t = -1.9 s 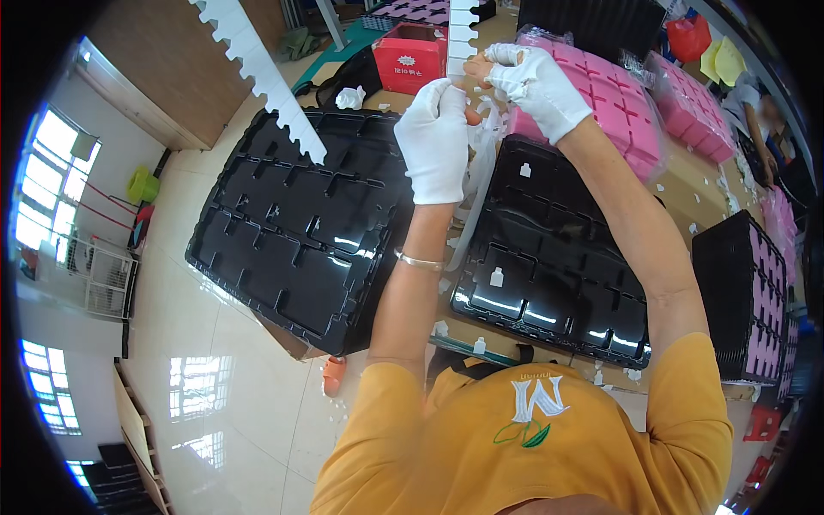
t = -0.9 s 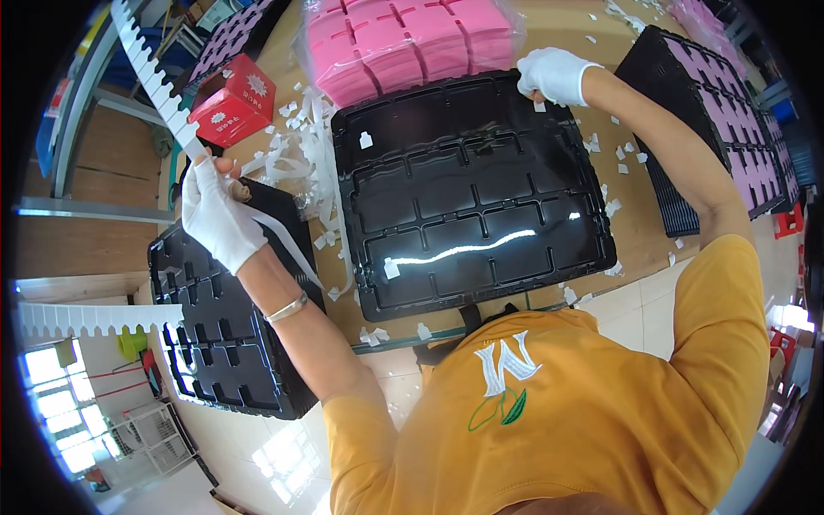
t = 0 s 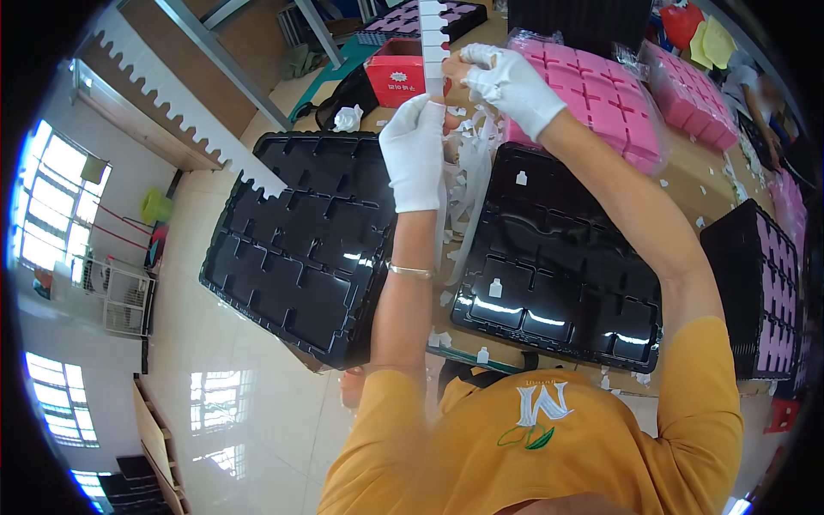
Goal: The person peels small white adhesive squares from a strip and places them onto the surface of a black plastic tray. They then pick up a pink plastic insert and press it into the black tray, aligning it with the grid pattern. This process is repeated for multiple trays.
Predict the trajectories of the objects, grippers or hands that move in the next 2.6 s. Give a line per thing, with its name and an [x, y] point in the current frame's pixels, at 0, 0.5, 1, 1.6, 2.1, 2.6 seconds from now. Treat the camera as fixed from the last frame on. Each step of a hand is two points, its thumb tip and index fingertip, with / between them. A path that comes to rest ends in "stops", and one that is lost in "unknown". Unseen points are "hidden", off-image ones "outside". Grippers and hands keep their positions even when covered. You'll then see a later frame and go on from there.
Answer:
white notched adhesive strip: [433, 54] [421, 51] [453, 99] stops
small white adhesive square: [435, 55] [442, 68] [638, 341] [631, 331] [635, 335] [635, 337]
left hand: [438, 100]/[444, 97] [427, 100]/[410, 89] [439, 219]/[434, 196] [460, 271]/[461, 246] [485, 281]/[453, 235] [473, 296]/[444, 241]
right hand: [442, 72]/[446, 70] [448, 68]/[454, 76] [645, 343]/[652, 333] [640, 326]/[651, 323] stops

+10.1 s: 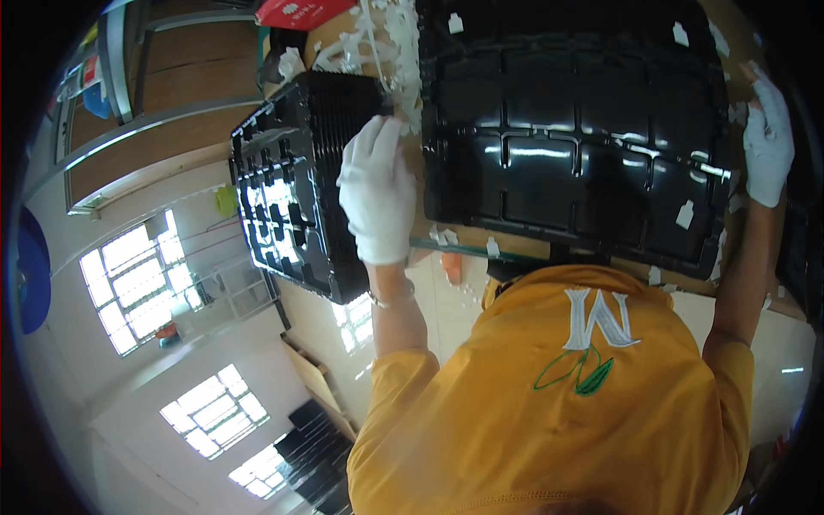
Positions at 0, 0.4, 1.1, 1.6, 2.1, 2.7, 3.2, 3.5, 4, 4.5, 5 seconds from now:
left hand: [407, 150]/[402, 130] [437, 31]/[436, 16] [445, 27]/[442, 18] [418, 36]/[416, 32] [433, 15]/[434, 12] [417, 6]/[418, 3] outside outside [439, 22]/[438, 18] [414, 45]/[415, 38] [603, 6]/outside
right hand: [754, 100]/[750, 71] [755, 100]/[755, 75] [751, 99]/[748, 73] [703, 62]/[692, 36] [707, 45]/[699, 28] [703, 49]/[696, 34] [704, 51]/[700, 36] [708, 57]/[704, 42] [736, 70]/[727, 49] stops

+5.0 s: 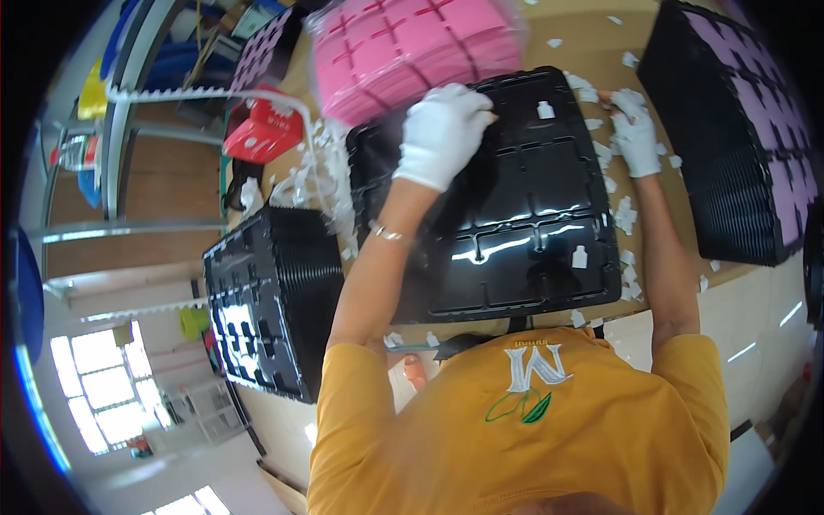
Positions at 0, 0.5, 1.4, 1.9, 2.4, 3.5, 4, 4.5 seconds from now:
left hand: [485, 114]/[482, 106] [535, 107]/[529, 103] [534, 104]/[530, 96] [534, 99]/[531, 92] [524, 93]/[523, 89] [562, 255]/[565, 246] stops
right hand: [618, 110]/[606, 95] [607, 110]/[596, 93] [605, 110]/[591, 92] [601, 108]/[590, 92] [596, 106]/[586, 90] [612, 95]/[606, 82] stops

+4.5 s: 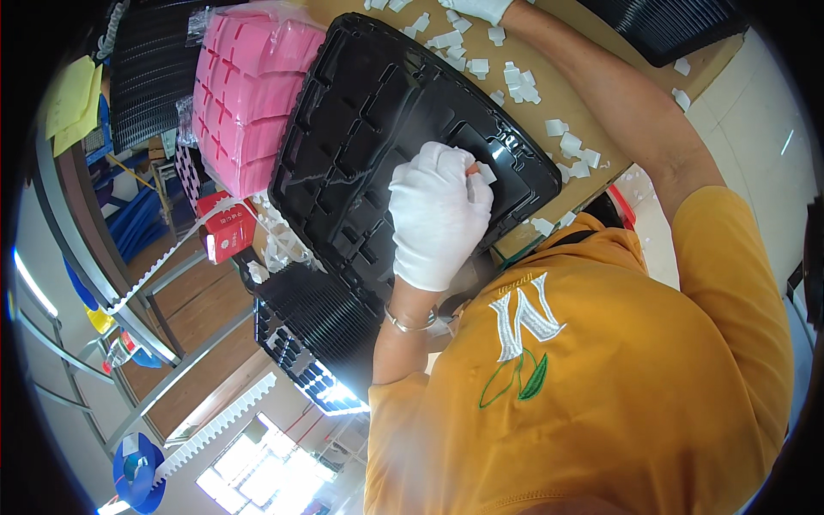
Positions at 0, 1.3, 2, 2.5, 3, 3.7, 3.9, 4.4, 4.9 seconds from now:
pink slotted insert sheet: [232, 88] [232, 88] [232, 88] [230, 97] [226, 95] [203, 89] [198, 104] [307, 163] [359, 185]
left hand: [468, 173]/[467, 165] [561, 188]/[569, 168] [249, 167]/[228, 164] [251, 178]/[244, 174] [240, 184]/[227, 186] [223, 165]/[200, 167] [222, 193]/[206, 189] [317, 275]/[306, 266] [365, 303]/[357, 298]
right hand: outside outside [282, 16]/[262, 25] [267, 28]/[266, 19] [240, 31]/[241, 24] [174, 29]/[173, 18] [192, 31]/[185, 23] [423, 106]/[392, 108] [523, 178]/[468, 187]

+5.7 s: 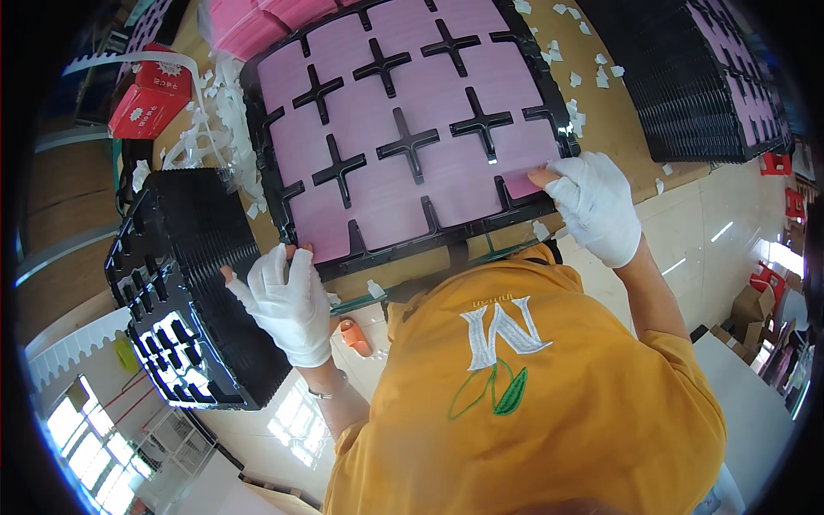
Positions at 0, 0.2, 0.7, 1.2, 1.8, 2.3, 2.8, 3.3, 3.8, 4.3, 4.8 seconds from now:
pink slotted insert sheet: [397, 109] [398, 111] [398, 112] [396, 111] [406, 106] [406, 106] [406, 106] [406, 106] [407, 101] [405, 81] [704, 38]
black plastic tray: [399, 113] [399, 113] [399, 113] [399, 113] [399, 113] [399, 113] [399, 113] [399, 113] [406, 108] [411, 87] [709, 43]
left hand: [305, 265]/[307, 252] [309, 268]/[313, 250] [335, 277]/[316, 269] [370, 251]/[326, 212] [311, 258]/[294, 250] [299, 126]/[263, 103] [291, 111]/[264, 99] [303, 85]/[275, 71] [262, 191]/[254, 187] [248, 210]/[254, 201] [647, 3]/[622, 2]
right hand: [561, 191]/[541, 177] [564, 192]/[545, 178] [561, 227]/[576, 202] [516, 230]/[528, 154] [592, 135]/[585, 115] [473, 37]/outside [464, 18]/outside [458, 12]/outside [558, 53]/[553, 38] [597, 40]/[600, 43] unknown

